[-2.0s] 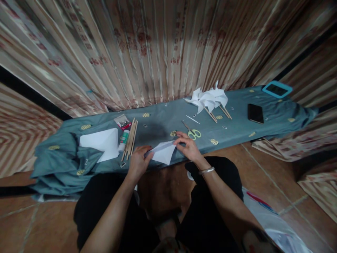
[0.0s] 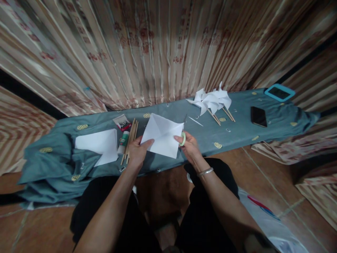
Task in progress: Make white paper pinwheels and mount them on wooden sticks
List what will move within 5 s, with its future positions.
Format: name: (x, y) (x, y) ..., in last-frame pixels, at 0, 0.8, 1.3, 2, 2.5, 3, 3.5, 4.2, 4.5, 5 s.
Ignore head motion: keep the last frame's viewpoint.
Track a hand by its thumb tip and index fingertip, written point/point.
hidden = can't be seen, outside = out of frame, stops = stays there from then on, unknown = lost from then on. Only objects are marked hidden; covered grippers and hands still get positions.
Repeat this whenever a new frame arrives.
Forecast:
creased white paper square: (162, 135) (163, 135) (141, 123) (146, 125) (147, 124) (148, 125) (148, 125) (150, 126) (150, 126) (153, 128)
green-handled scissors: (184, 134) (185, 135) (172, 156) stops
left hand: (154, 140)/(150, 137) (157, 140)/(153, 135) (136, 129)/(129, 125) (141, 131)/(136, 128) (141, 132)/(137, 128) (141, 132)/(137, 129) (141, 132)/(137, 129) (144, 132)/(139, 129) (144, 132)/(140, 130) (147, 133)/(141, 129)
right hand: (174, 137)/(177, 132) (175, 137)/(178, 137) (169, 165)/(166, 161) (168, 164)/(163, 161) (167, 165)/(163, 161) (167, 166)/(163, 161) (167, 166)/(163, 162) (167, 165)/(163, 160) (167, 166)/(163, 160) (167, 165)/(165, 158)

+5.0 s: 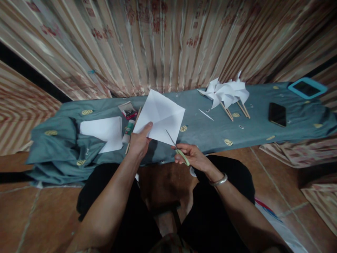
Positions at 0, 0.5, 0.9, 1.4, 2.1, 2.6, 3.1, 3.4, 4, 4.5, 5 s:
creased white paper square: (160, 117) (162, 119) (162, 119) (164, 121) (165, 121) (165, 121) (154, 116) (163, 126) (173, 143) (176, 123) (163, 124)
green-handled scissors: (177, 148) (178, 148) (178, 148) (178, 147) (178, 147) (178, 147) (186, 148) (209, 130) (197, 133) (196, 126) (183, 132)
left hand: (154, 123)/(148, 117) (155, 124)/(149, 118) (155, 125)/(151, 119) (158, 126)/(153, 119) (158, 127)/(153, 120) (158, 127)/(153, 121) (148, 122)/(143, 117) (156, 127)/(152, 123) (167, 135)/(164, 133) (173, 137)/(173, 137) (164, 133)/(158, 125)
right hand: (174, 158)/(171, 150) (173, 156)/(172, 154) (173, 157)/(172, 154) (173, 157)/(174, 154) (173, 156)/(173, 155) (172, 156)/(173, 155) (182, 156)/(179, 152) (201, 133)/(199, 129) (189, 143)/(190, 135) (185, 130)/(190, 126) (172, 136)/(176, 130)

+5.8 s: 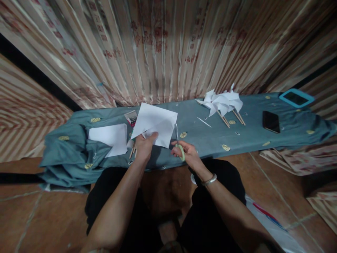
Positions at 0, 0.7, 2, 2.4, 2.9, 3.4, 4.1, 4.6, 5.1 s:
creased white paper square: (155, 124) (153, 123) (156, 125) (157, 125) (158, 126) (159, 126) (161, 127) (162, 129) (163, 129)
green-handled scissors: (178, 143) (175, 156) (174, 155) (175, 155) stops
left hand: (159, 132)/(152, 126) (156, 130)/(152, 128) (158, 132)/(154, 128) (160, 133)/(156, 130) (161, 133)/(156, 130) (162, 134)/(157, 131) (164, 136)/(160, 132) (165, 136)/(159, 129) (166, 137)/(159, 130)
right hand: (172, 149)/(172, 145) (171, 165)/(168, 163) (171, 164)/(169, 161) (170, 163)/(169, 161) stops

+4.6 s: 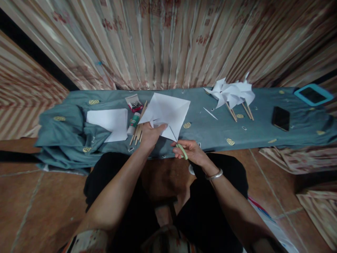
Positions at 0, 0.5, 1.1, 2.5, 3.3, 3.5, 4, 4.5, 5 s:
creased white paper square: (165, 116) (167, 117) (168, 117) (161, 116) (178, 131) (177, 130) (179, 109) (162, 114) (152, 105)
green-handled scissors: (177, 143) (178, 143) (179, 142) (181, 142) (207, 122) (207, 123) (210, 119) (187, 126) (181, 142)
left hand: (168, 124)/(161, 117) (169, 125)/(162, 117) (170, 126)/(164, 122) (163, 122)/(157, 117) (174, 141)/(173, 134) (174, 135)/(169, 130) (182, 137)/(178, 128) (171, 127)/(165, 120) (160, 119)/(151, 110)
right hand: (172, 151)/(170, 148) (172, 152)/(171, 149) (172, 152)/(170, 148) (177, 150)/(175, 149) (198, 130)/(198, 125) (196, 130)/(198, 125) (197, 120)/(200, 119) (175, 130)/(179, 127) (176, 145)/(173, 146)

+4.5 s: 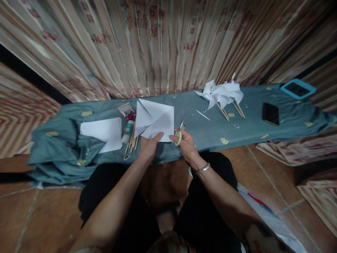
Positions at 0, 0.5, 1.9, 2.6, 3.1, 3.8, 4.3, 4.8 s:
creased white paper square: (155, 121) (144, 113) (151, 116) (154, 118) (156, 119) (157, 121) stops
green-handled scissors: (180, 131) (174, 147) (172, 147) (172, 146) stops
left hand: (164, 132)/(159, 126) (153, 126)/(144, 117) (158, 129)/(151, 121) (160, 130)/(153, 123) (162, 132)/(155, 124) (164, 133)/(158, 125) stops
right hand: (168, 135)/(173, 132) (170, 150)/(168, 152) (168, 156)/(166, 155) (168, 155)/(167, 154) (167, 155)/(166, 153) stops

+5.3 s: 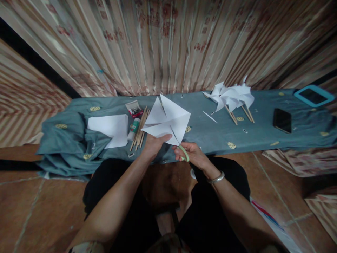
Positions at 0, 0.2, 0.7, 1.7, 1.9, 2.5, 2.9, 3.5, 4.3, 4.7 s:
creased white paper square: (167, 121) (167, 121) (168, 121) (160, 118) (171, 125) (178, 132) (180, 124) (162, 121) (160, 119) (160, 119)
green-handled scissors: (179, 145) (179, 145) (179, 145) (202, 136) (212, 128) (205, 129) (204, 128) (188, 135) (179, 150) (179, 150)
left hand: (172, 134)/(167, 126) (172, 135)/(167, 126) (173, 135)/(167, 127) (166, 131)/(160, 123) (168, 137)/(166, 132) (170, 142)/(169, 139) (168, 127)/(172, 129) (170, 132)/(163, 126) (168, 130)/(160, 122) (169, 131)/(162, 124)
right hand: (173, 153)/(173, 153) (173, 153)/(173, 153) (172, 153)/(173, 153) (199, 138)/(192, 140) (203, 128)/(202, 128) (194, 137)/(198, 131) (192, 131)/(197, 128) (180, 137)/(179, 138) (175, 155)/(172, 158) (175, 155)/(172, 158)

